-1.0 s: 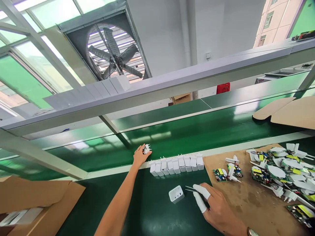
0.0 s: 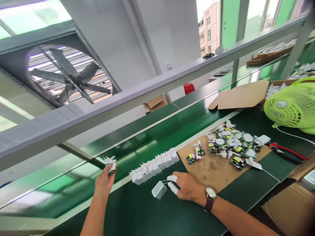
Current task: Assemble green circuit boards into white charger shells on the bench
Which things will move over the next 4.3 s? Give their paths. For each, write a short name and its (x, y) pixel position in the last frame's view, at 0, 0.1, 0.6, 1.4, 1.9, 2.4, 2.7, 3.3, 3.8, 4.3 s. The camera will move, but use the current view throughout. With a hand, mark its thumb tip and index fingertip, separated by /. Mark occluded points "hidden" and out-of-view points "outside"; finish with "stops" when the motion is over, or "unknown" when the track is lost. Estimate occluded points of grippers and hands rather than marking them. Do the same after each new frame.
green circuit board with white plug pieces: (110, 165) (120, 153) (210, 166) (207, 165) stops
metal tweezers: (170, 182) (171, 183) (170, 181) (169, 178) (167, 182) (167, 181) (169, 176) (169, 182) (168, 179) (165, 180)
left hand: (116, 159)/(112, 161) (123, 155)/(119, 154) (203, 167)/(208, 163) (165, 178)/(165, 173) (166, 180)/(169, 178) (165, 178)/(168, 175) (161, 180)/(166, 180) (162, 181)/(167, 184) (166, 183)/(165, 177) (165, 182)/(166, 181)
right hand: (171, 182)/(167, 180) (171, 184)/(167, 182) (174, 187)/(171, 182) (168, 178)/(169, 185) (166, 181)/(170, 187) (166, 179)/(169, 187) (169, 175)/(169, 178) (172, 180)/(167, 181) (172, 181)/(166, 180) (171, 183)/(164, 181)

